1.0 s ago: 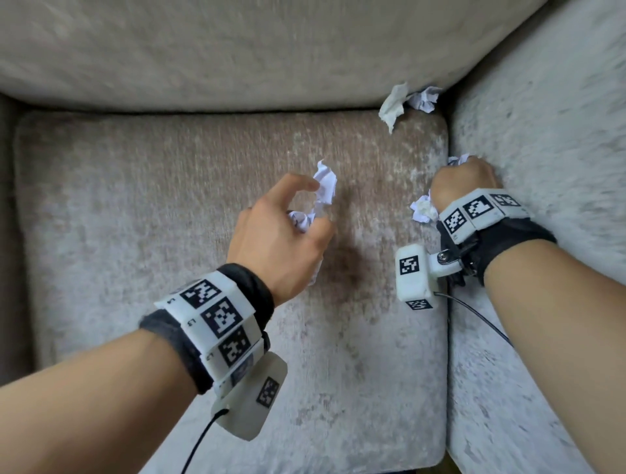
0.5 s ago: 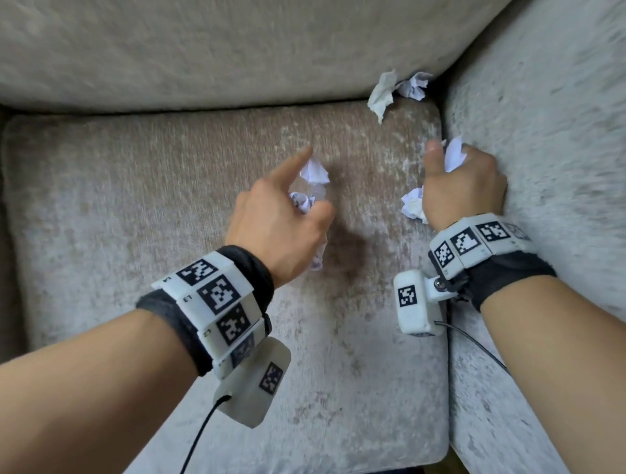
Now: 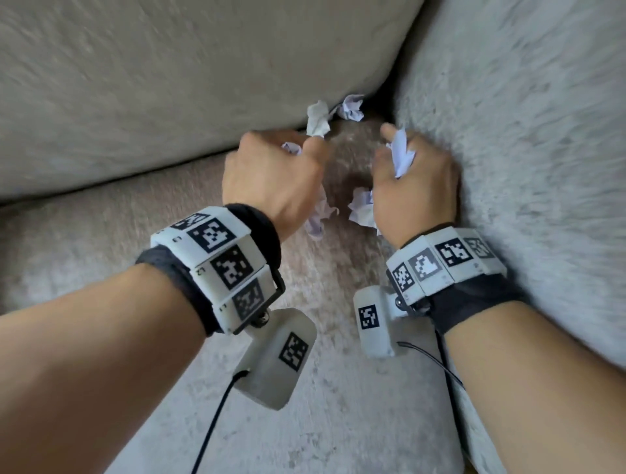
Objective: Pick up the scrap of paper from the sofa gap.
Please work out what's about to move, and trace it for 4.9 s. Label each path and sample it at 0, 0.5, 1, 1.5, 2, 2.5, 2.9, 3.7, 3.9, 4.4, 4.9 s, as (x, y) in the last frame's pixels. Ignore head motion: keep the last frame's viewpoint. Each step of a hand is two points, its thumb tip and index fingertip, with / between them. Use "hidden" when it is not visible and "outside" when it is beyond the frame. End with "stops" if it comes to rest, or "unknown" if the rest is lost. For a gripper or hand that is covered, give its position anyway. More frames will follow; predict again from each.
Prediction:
bunch of crumpled paper scraps: (315, 207) (327, 186) (306, 204) (211, 264) (122, 356) hidden hidden hidden hidden hidden hidden
bunch of crumpled paper scraps: (372, 197) (375, 194) (367, 183) (337, 158) (283, 223) hidden hidden hidden hidden hidden hidden
white paper scrap: (318, 118) (316, 118) (280, 140) (183, 205) (93, 259) hidden hidden hidden hidden hidden hidden
crumpled lavender paper scrap: (350, 108) (350, 108) (350, 108) (335, 111) (267, 174) hidden hidden hidden hidden hidden hidden
left hand: (311, 145)/(306, 183) (334, 118)/(308, 154) (283, 135)/(295, 182) (182, 211)/(181, 240) (62, 267)/(78, 312) unknown
right hand: (384, 147)/(380, 169) (374, 137)/(376, 131) (377, 123)/(366, 133) (338, 107)/(344, 125) (287, 149)/(287, 209) unknown

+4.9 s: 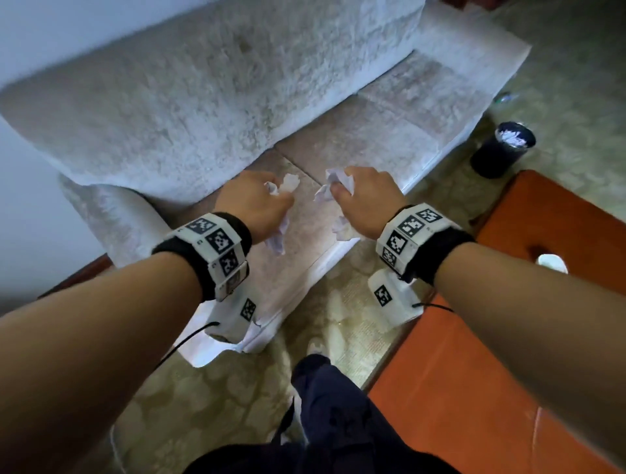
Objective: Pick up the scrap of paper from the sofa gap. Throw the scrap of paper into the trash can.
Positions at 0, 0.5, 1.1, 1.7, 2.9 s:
bunch of crumpled paper scraps: (278, 233) (447, 101) (527, 54) (604, 26) (546, 101)
bunch of crumpled paper scraps: (340, 210) (495, 123) (565, 72) outside (556, 116)
white paper scrap: (290, 183) (448, 95) (556, 35) outside hidden
crumpled lavender paper scrap: (324, 192) (490, 99) (566, 54) outside hidden
left hand: (285, 187)/(284, 206) (465, 72)/(461, 75) (547, 36)/(539, 42) (620, 13)/(615, 15) (553, 98)/(548, 98)
right hand: (330, 173)/(339, 186) (504, 86)/(496, 103) (578, 50)/(570, 60) outside (563, 110)/(560, 116)

